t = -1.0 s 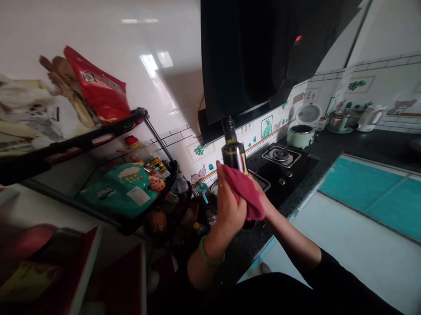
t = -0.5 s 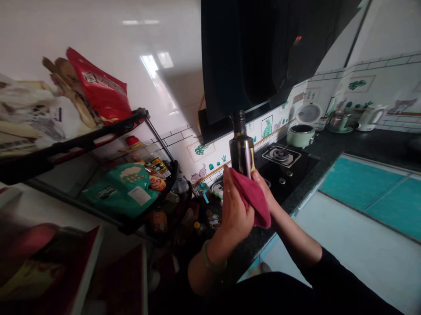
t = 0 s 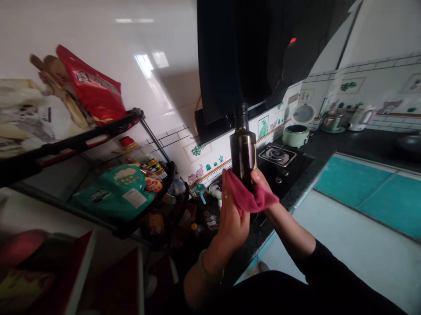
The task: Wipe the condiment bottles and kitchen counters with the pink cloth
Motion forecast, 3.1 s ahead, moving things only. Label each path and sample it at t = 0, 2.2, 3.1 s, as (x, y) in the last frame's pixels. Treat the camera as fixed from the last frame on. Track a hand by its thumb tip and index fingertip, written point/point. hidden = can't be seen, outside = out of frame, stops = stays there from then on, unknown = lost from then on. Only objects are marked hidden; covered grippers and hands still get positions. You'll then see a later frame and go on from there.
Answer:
pink cloth: (249, 196) (144, 247) (171, 287)
tall dark glass bottle: (244, 159) (171, 245) hidden
left hand: (245, 203)/(237, 179) (139, 249)/(152, 243) (150, 293)/(161, 275)
right hand: (248, 169)/(240, 168) (161, 277)/(165, 259) unknown

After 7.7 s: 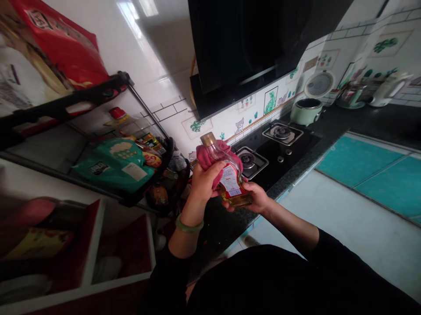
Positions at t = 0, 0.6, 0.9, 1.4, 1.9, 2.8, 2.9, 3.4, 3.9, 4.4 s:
pink cloth: (216, 159) (207, 146) (200, 148) (211, 153) (197, 156) (175, 163) (175, 163) (195, 165) (209, 169) (201, 174)
clear oil bottle with gold cap: (228, 177) (213, 163) (210, 160) (224, 134) (215, 151) (197, 165) (197, 164) (204, 143) (210, 139) (201, 144)
left hand: (223, 159)/(219, 158) (208, 148)/(210, 140) (206, 142)/(205, 141) (219, 160)/(221, 154) unknown
right hand: (242, 183)/(222, 188) (226, 171)/(212, 181) (209, 191)/(221, 164) (223, 164)/(221, 148) (242, 156)/(214, 171) (205, 186)/(210, 161) (205, 186)/(207, 160) (203, 167)/(207, 150) (211, 158)/(206, 156) (200, 165)/(197, 164)

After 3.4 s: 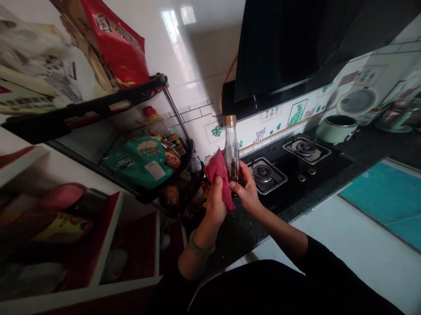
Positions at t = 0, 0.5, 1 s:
pink cloth: (219, 176) (232, 181) (223, 185)
left hand: (216, 175)/(224, 168) (233, 183)/(229, 172) (220, 181)/(210, 170)
right hand: (228, 181)/(233, 161) (238, 171)/(230, 167) (226, 177)/(221, 175)

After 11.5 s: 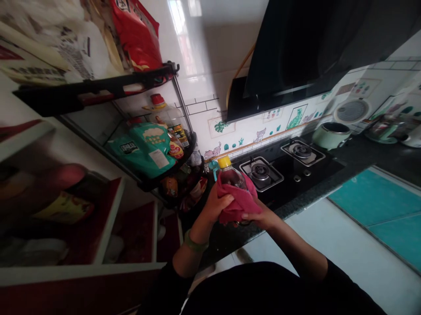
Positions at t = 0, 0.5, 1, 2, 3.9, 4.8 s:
pink cloth: (237, 201) (230, 195) (233, 197) (230, 194) (222, 198) (232, 197)
dark sauce bottle with yellow cap: (233, 185) (230, 194) (226, 197) (225, 189) (223, 197) (223, 180)
left hand: (238, 194)/(232, 180) (231, 179)/(226, 176) (226, 176)/(225, 169) (237, 192)/(219, 181) (213, 184)/(212, 178) (231, 195)/(221, 176)
right hand: (237, 217)/(228, 202) (230, 221)/(230, 207) unknown

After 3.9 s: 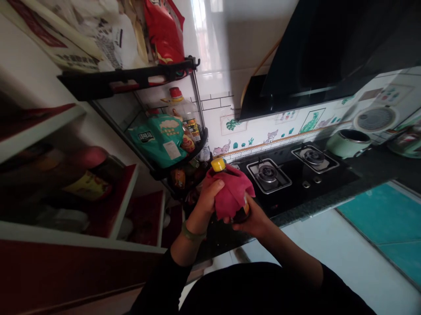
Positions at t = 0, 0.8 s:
pink cloth: (231, 192) (240, 193)
dark sauce bottle with yellow cap: (232, 192) (233, 176)
left hand: (224, 177)/(223, 172) (239, 190)/(231, 172)
right hand: (239, 186)/(224, 198) (246, 177)/(228, 189)

